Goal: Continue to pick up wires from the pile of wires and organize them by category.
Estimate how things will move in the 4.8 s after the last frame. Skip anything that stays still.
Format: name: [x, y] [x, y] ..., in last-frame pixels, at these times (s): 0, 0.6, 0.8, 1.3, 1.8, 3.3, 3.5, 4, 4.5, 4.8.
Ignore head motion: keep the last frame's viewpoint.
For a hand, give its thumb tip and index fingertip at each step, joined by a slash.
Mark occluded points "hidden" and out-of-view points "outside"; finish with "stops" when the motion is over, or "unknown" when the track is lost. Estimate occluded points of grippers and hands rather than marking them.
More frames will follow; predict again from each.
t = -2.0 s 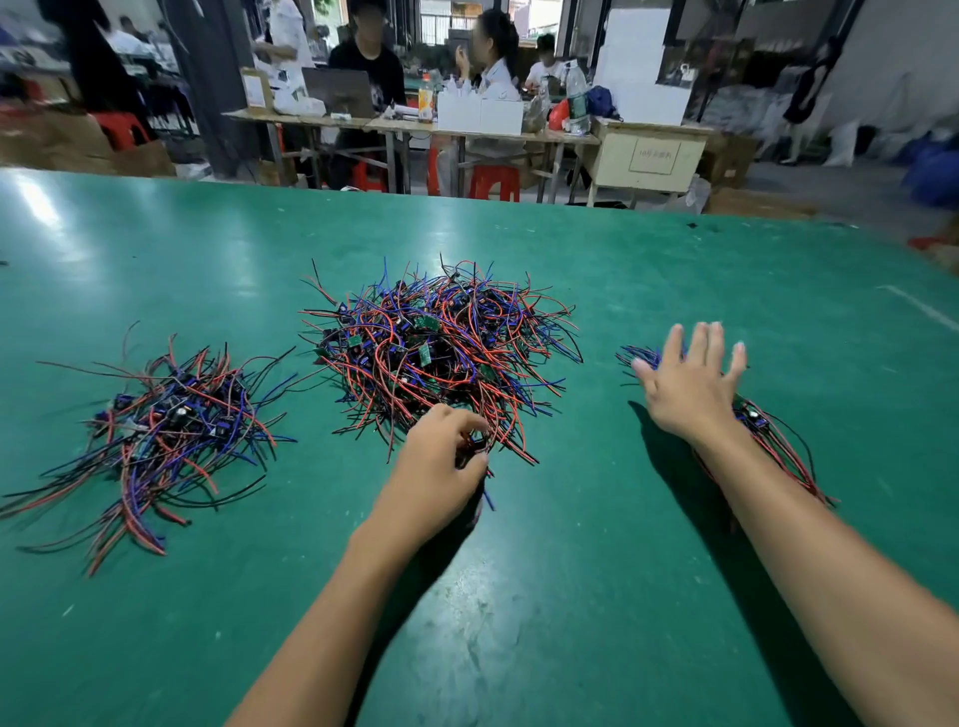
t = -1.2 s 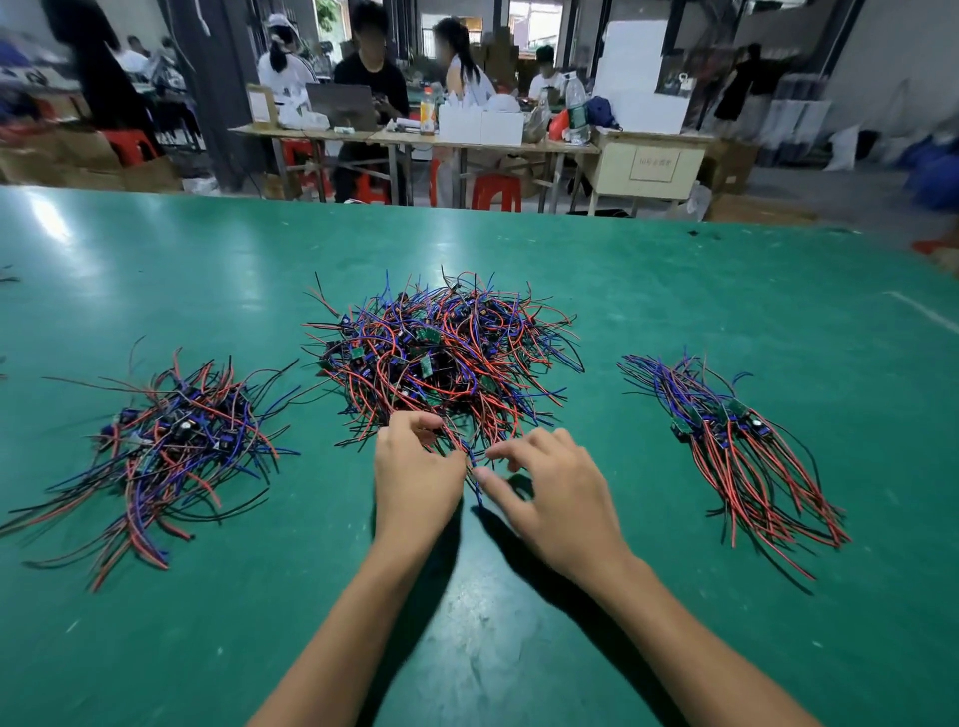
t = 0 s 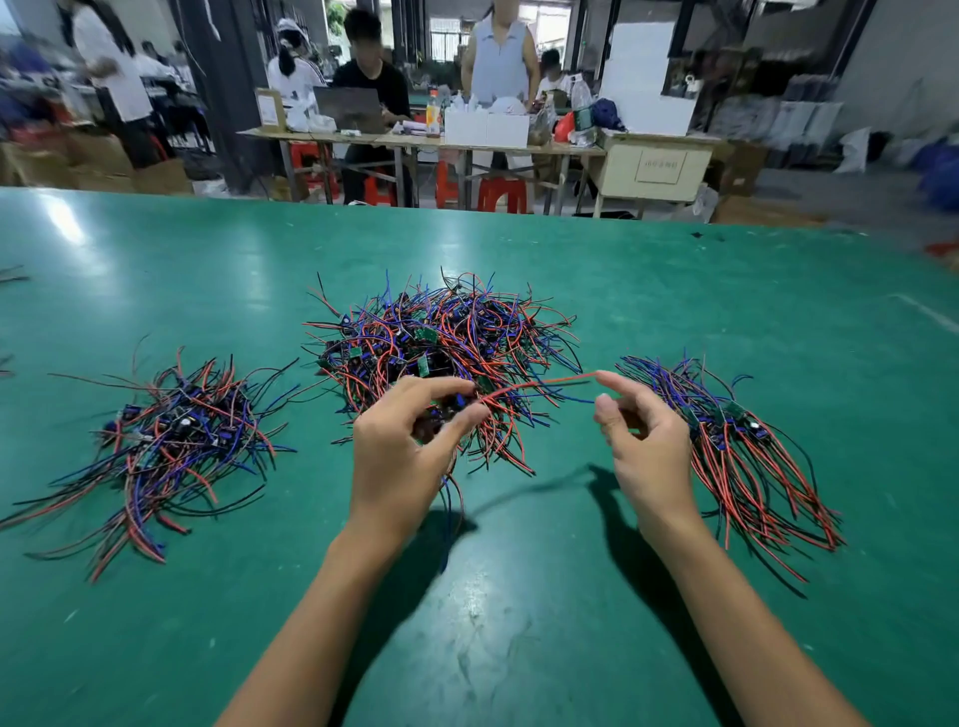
small circuit board with red, black and blue wires: [458, 405] [458, 380] [428, 350] [500, 414] [536, 410] [513, 452] [529, 466] [541, 494] [462, 385] [501, 409]
left hand: [481, 405]/[469, 385] [449, 370]/[477, 353] [417, 358]/[434, 318] [489, 421]/[475, 396] [464, 432]/[475, 428] [514, 449]/[528, 470] [526, 472]/[533, 487] [553, 493]/[558, 510] [444, 371]/[474, 377] [491, 401]/[493, 400]
right hand: [598, 398]/[594, 377] [452, 424]/[449, 409] [401, 417]/[396, 399] [519, 402]/[507, 403] [572, 399]/[550, 402] [523, 429]/[491, 434] [555, 430]/[526, 428] [605, 424]/[601, 425] [461, 462]/[471, 428] [520, 416]/[506, 416]

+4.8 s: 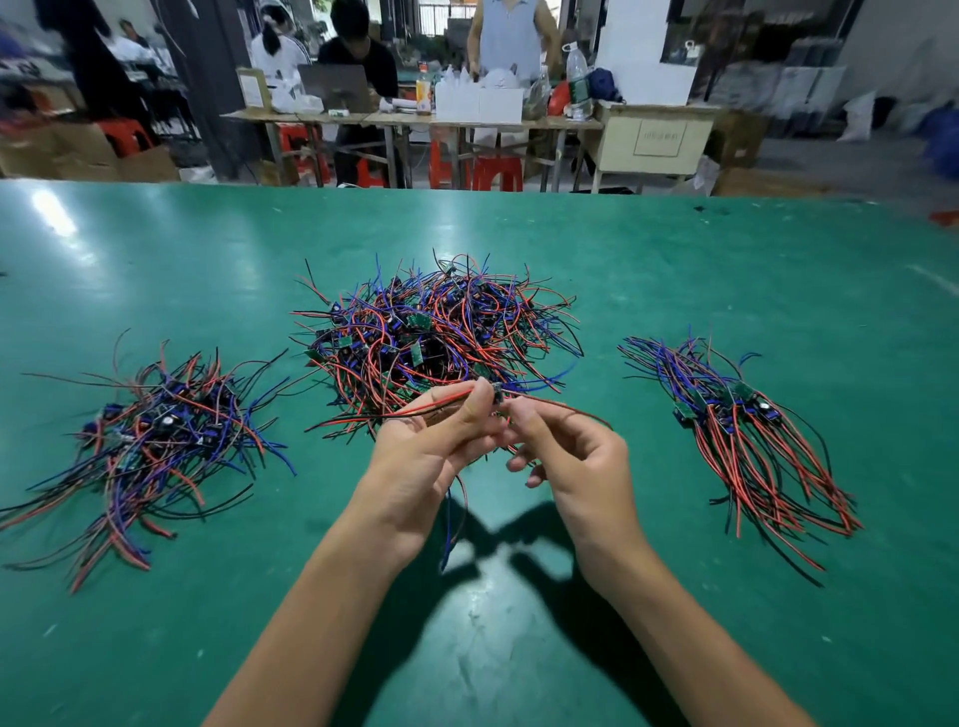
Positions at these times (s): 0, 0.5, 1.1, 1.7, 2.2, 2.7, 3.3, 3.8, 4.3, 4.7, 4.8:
small circuit board with red, black and blue wires: [498, 399] [542, 396] [525, 469] [514, 469] [520, 462] [507, 470] [529, 515] [518, 469] [576, 427] [646, 405] [634, 395]
left hand: [486, 390]/[489, 389] [530, 431]/[520, 392] [526, 444]/[541, 458] [527, 436]/[536, 450] [500, 418]/[536, 444] [519, 440]/[537, 456] [545, 493]/[554, 519] [521, 437]/[537, 465] [516, 455]/[522, 472] [504, 424]/[507, 453] [494, 416]/[499, 459]
right hand: [518, 406]/[503, 405] [563, 386]/[543, 381] [537, 419]/[520, 430] [536, 411]/[526, 416] [534, 414]/[519, 418] [523, 420]/[487, 432] [607, 400]/[602, 393] [548, 400]/[522, 415] [631, 380]/[614, 384] [711, 358]/[690, 364] [704, 359]/[687, 371]

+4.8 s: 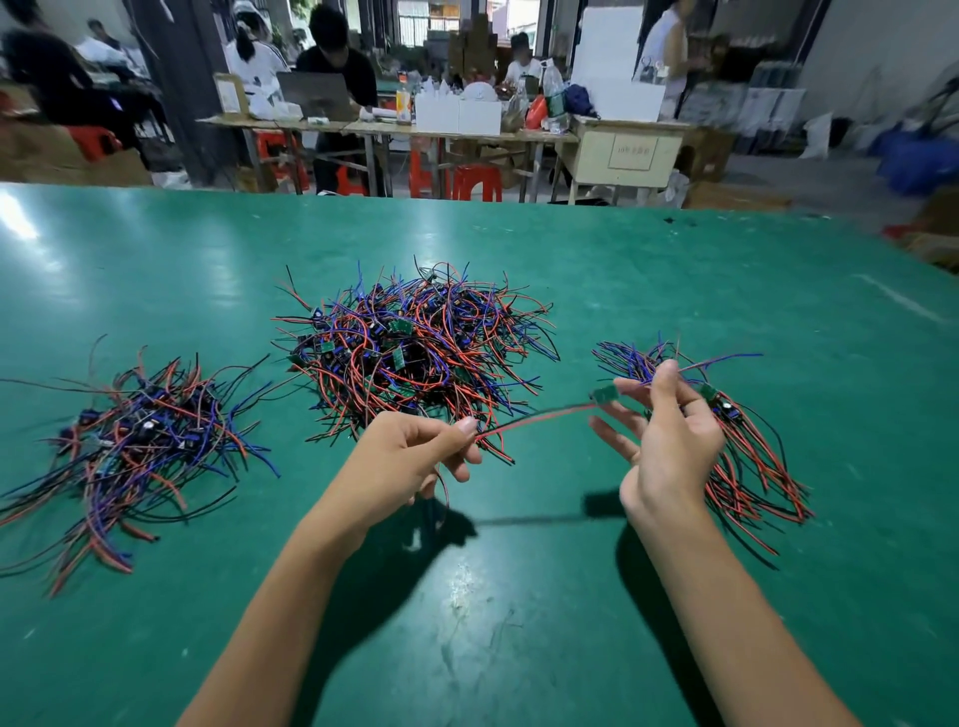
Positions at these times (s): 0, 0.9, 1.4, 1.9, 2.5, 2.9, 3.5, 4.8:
small circuit board with red, black and blue wires: hidden hidden hidden [471, 426] [468, 442] [496, 482] [522, 478] [520, 411]
small black module with red, black and blue wires: hidden hidden hidden hidden hidden [447, 549] [461, 529] [461, 529]
left hand: [473, 415]/[478, 456] [453, 425]/[458, 451] [429, 437]/[444, 427] [469, 439]/[471, 401] [470, 417]/[407, 357] [460, 429]/[446, 384] [470, 408]/[476, 384] [484, 433]/[489, 428]
right hand: [668, 360]/[653, 372] [643, 374]/[684, 368] [500, 440]/[511, 448] [494, 427]/[506, 434] [563, 417]/[547, 418] [640, 371]/[614, 389] [613, 379]/[599, 387] [541, 401]/[528, 398]

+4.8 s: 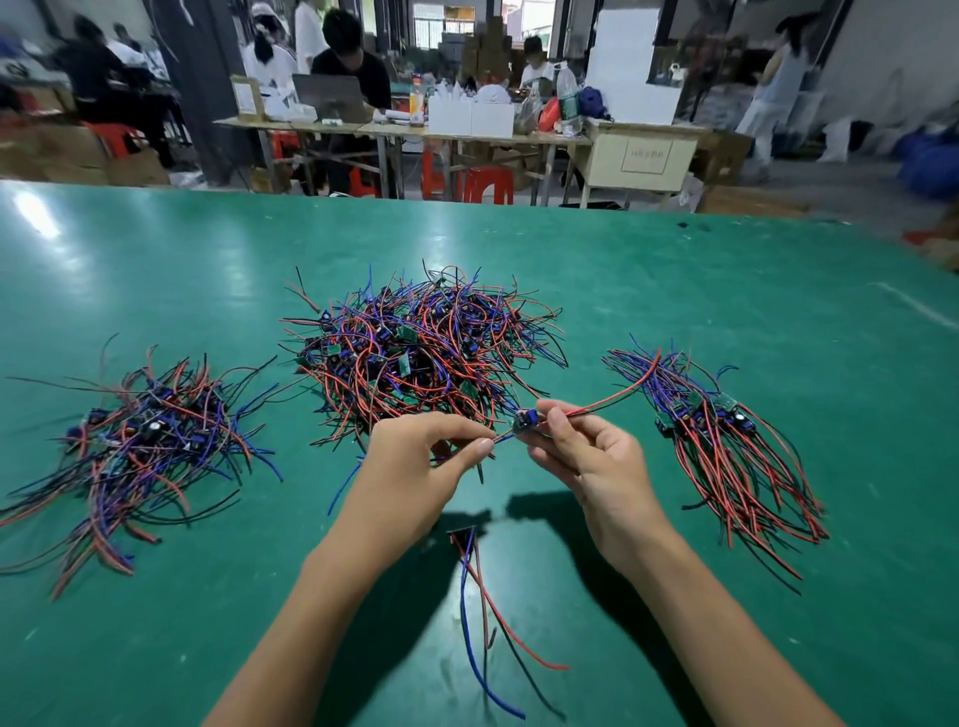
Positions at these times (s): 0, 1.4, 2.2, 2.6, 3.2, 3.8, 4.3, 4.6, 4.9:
small circuit board with red, black and blue wires: [526, 421] [519, 455] [497, 497] [496, 533] [449, 410] [538, 419] [503, 467] [503, 477] [512, 492]
left hand: [488, 443]/[493, 438] [530, 460]/[518, 432] [512, 472]/[520, 488] [524, 505]/[519, 520] [435, 385]/[451, 385] [508, 442]/[499, 407] [516, 443]/[533, 458] [513, 453]/[523, 489] [521, 469]/[536, 491]
right hand: [547, 411]/[534, 407] [517, 437]/[518, 414] [518, 441]/[487, 452] [591, 415]/[577, 411] [478, 445]/[483, 414] [547, 400]/[528, 419] [517, 423]/[503, 427] [517, 428]/[489, 440] [564, 421]/[542, 421]

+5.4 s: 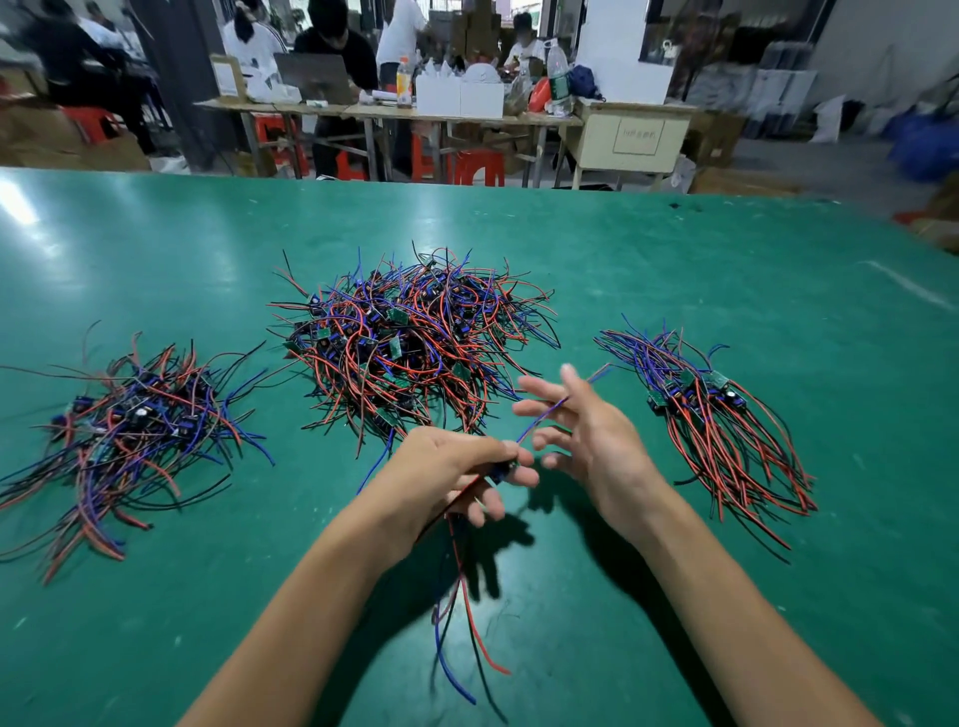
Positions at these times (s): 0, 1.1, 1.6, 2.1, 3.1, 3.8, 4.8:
small circuit board with red, black and blue wires: [501, 471] [492, 404] [670, 372] hidden hidden hidden hidden
small black module with red, black and blue wires: [456, 525] [456, 525] [456, 525] [456, 525] [486, 430] [491, 431] [492, 440]
left hand: [518, 446]/[537, 466] [477, 412]/[481, 384] [439, 405]/[442, 400] [395, 452]/[390, 421] [481, 419]/[478, 429] [491, 423]/[493, 418] [489, 441]/[509, 432]
right hand: [553, 374]/[517, 388] [539, 384]/[520, 364] [673, 304]/[647, 307] [548, 380]/[541, 367] [502, 440]/[485, 414] [500, 431]/[485, 403] [501, 440]/[490, 423]

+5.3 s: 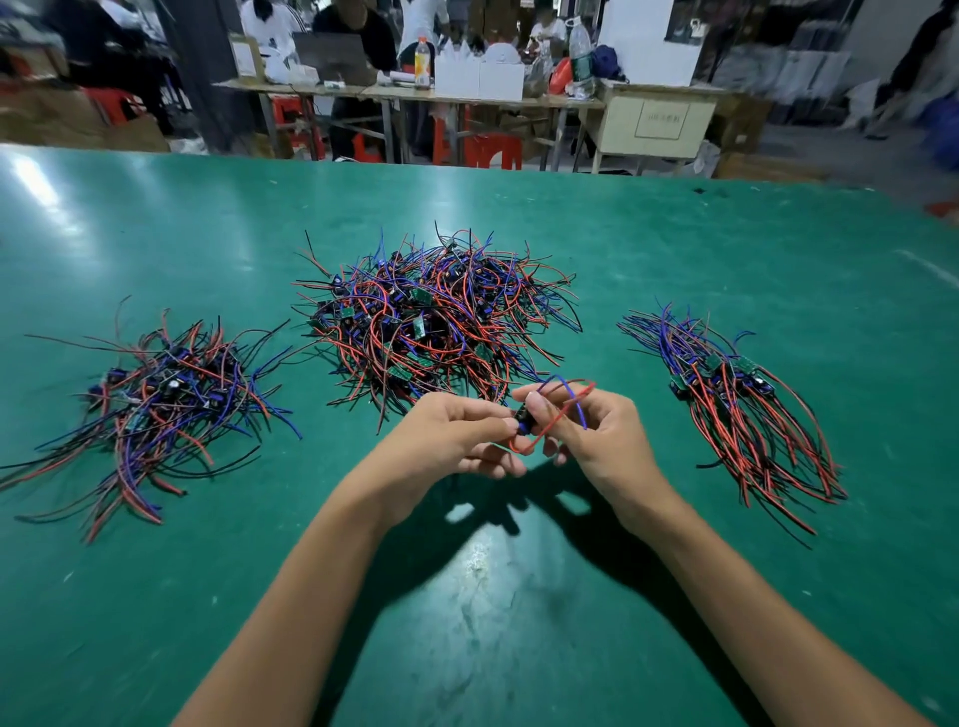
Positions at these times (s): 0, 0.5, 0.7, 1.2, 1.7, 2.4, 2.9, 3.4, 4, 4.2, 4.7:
small black module with red, black and blue wires: [524, 420] [307, 301] hidden hidden hidden hidden hidden hidden hidden hidden hidden
small circuit board with red, black and blue wires: hidden [422, 411] [422, 411] [420, 410] [453, 409] [536, 431] [531, 405] [531, 409] [537, 444] [530, 453] [528, 445]
left hand: [515, 426]/[524, 431] [310, 313]/[323, 309] [237, 346]/[237, 322] [411, 387]/[434, 373] [473, 410]/[479, 377] [508, 438]/[507, 408] [540, 424]/[532, 401] [531, 417]/[536, 428] [535, 426]/[547, 417] [545, 419]/[547, 423] [543, 413]/[545, 419]
right hand: [531, 399]/[516, 397] [520, 415]/[520, 381] [518, 433]/[511, 408] [442, 445]/[472, 431] [475, 425]/[484, 431] [605, 344]/[581, 357] [575, 410]/[545, 366] [554, 382]/[553, 376] [546, 378]/[517, 388] [537, 380]/[516, 386] [549, 378]/[545, 390]

